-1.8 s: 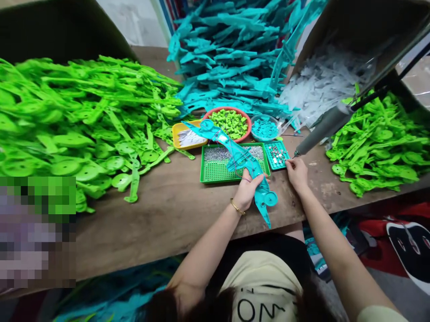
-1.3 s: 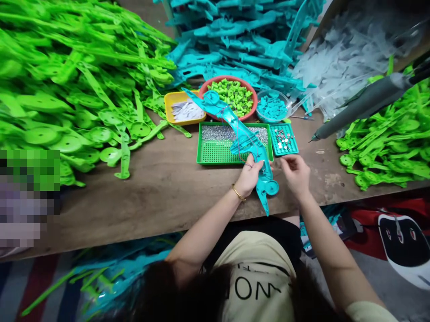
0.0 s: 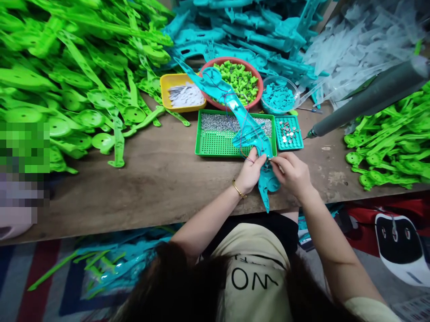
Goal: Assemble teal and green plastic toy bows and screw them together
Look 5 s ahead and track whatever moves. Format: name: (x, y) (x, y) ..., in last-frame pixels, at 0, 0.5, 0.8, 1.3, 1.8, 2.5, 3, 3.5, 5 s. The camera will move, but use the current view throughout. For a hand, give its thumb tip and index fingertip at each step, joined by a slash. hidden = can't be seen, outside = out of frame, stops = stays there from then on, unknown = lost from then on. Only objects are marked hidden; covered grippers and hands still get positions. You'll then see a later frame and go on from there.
teal plastic bow body with wires: (247, 128) (248, 128) (247, 128) (249, 129) (218, 127) (221, 137) (222, 139) (212, 155) (239, 182)
left hand: (269, 153)/(269, 149) (270, 152)/(268, 149) (269, 152)/(267, 149) (272, 156)/(268, 154) (252, 139)/(246, 136) (257, 147)/(248, 147) (256, 148)/(248, 148) (246, 161)/(237, 160) (190, 134)/(191, 133)
right hand: (273, 164)/(268, 160) (291, 141)/(288, 139) (278, 154)/(276, 152) (266, 164)/(271, 160) (267, 192)/(266, 180) (267, 194)/(265, 185) (265, 199)/(264, 188) (265, 200)/(260, 198) (274, 140)/(277, 130)

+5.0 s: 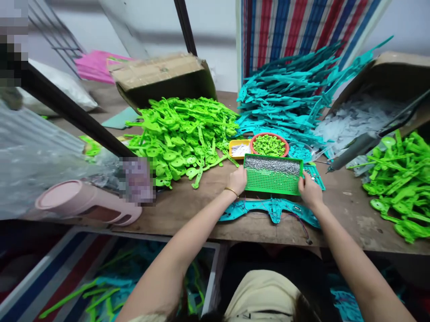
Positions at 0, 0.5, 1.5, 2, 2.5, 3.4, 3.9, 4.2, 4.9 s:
green perforated tray of screws: (273, 175) (271, 175) (276, 172) (285, 178) (292, 179) (284, 231) (281, 190) (274, 177) (286, 175)
left hand: (245, 169)/(244, 170) (238, 171)/(236, 172) (241, 163)/(242, 170) (249, 167)/(249, 176) (255, 169)/(256, 178) (274, 182)/(266, 188) (248, 157)/(250, 158) (235, 178)/(235, 179) (264, 188)/(262, 183)
right hand: (301, 177)/(303, 171) (305, 174)/(304, 165) (308, 169)/(303, 165) (280, 171)/(273, 163) (262, 182)/(256, 175) (303, 211)/(294, 213) (297, 201)/(300, 205) (279, 191)/(280, 192) (294, 192)/(295, 189)

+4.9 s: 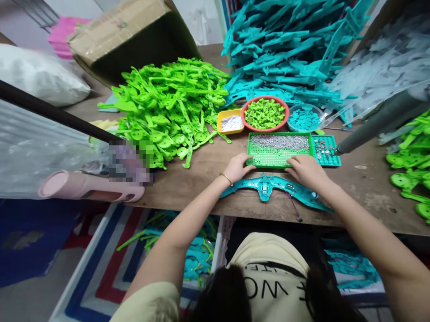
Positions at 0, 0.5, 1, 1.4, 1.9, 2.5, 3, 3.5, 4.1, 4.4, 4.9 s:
teal plastic bow body with wires: (265, 186) (257, 193) (265, 185) (265, 183) (265, 170) (271, 179) stops
left hand: (253, 166)/(252, 161) (203, 195)/(205, 191) (233, 190)/(233, 187) (231, 186)/(233, 187) (266, 188)/(276, 182) (264, 187)/(265, 183) (274, 196)/(268, 190) (265, 186)/(264, 189) (255, 182)/(255, 185) stops
right hand: (286, 170)/(290, 166) (316, 201)/(318, 191) (249, 186)/(240, 184) (309, 163)/(310, 156) (274, 193)/(273, 183) (290, 182)/(287, 181) (281, 182)/(283, 185) (278, 189)/(277, 187) (284, 185)/(282, 185) (278, 191)/(277, 192) (278, 192)/(278, 193)

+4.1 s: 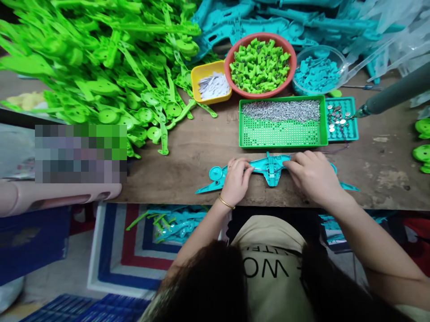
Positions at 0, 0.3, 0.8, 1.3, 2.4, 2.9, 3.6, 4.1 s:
teal plastic bow body with wires: (271, 167) (272, 168) (271, 168) (274, 170) (283, 175) (283, 175) (284, 170) (266, 187)
left hand: (252, 168)/(252, 172) (252, 169)/(251, 172) (251, 168)/(251, 172) (243, 165)/(244, 166) (213, 173)/(212, 174) (193, 173)/(191, 175) (179, 180)/(181, 182) (196, 174)/(193, 171)
right hand: (288, 171)/(284, 169) (279, 177)/(277, 177) (279, 178)/(279, 177) (293, 157)/(288, 150) (332, 168)/(329, 168) (405, 147)/(410, 153) (308, 171)/(308, 161) (219, 184)/(219, 184)

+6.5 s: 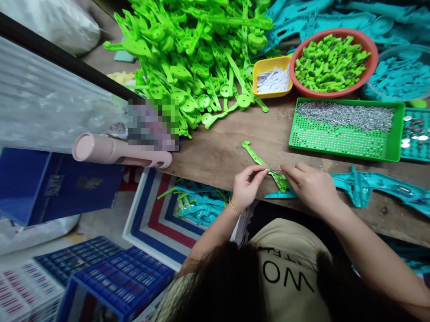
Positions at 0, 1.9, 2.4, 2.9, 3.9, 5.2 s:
teal plastic bow body with wires: (358, 186) (340, 174) (345, 172) (355, 178) (359, 176) (359, 176)
left hand: (266, 172)/(267, 169) (250, 153)/(252, 151) (244, 151)/(244, 149) (245, 155)/(247, 155) (258, 154)/(261, 156) (247, 159)/(248, 160)
right hand: (286, 175)/(284, 172) (389, 187)/(391, 181) (380, 178)/(372, 176) unknown

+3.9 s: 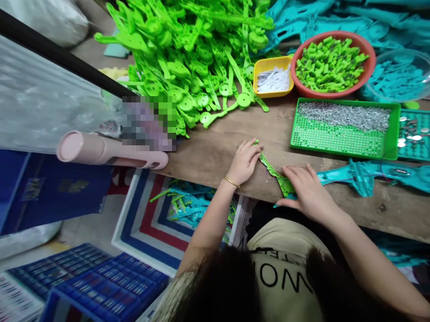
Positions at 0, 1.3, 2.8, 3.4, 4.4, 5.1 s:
green plastic bow limb: (271, 170) (268, 171) (259, 167) (265, 170) (267, 172) (268, 174)
left hand: (260, 154)/(263, 156) (249, 159)/(250, 160) (254, 168)/(257, 164) (260, 171)/(266, 163) (260, 169)/(266, 165) (264, 168)/(267, 167)
right hand: (276, 202)/(280, 168) (281, 194)/(280, 166) (268, 177)/(266, 174) (272, 176)/(268, 174) (275, 178)/(277, 178) (276, 176)/(280, 178)

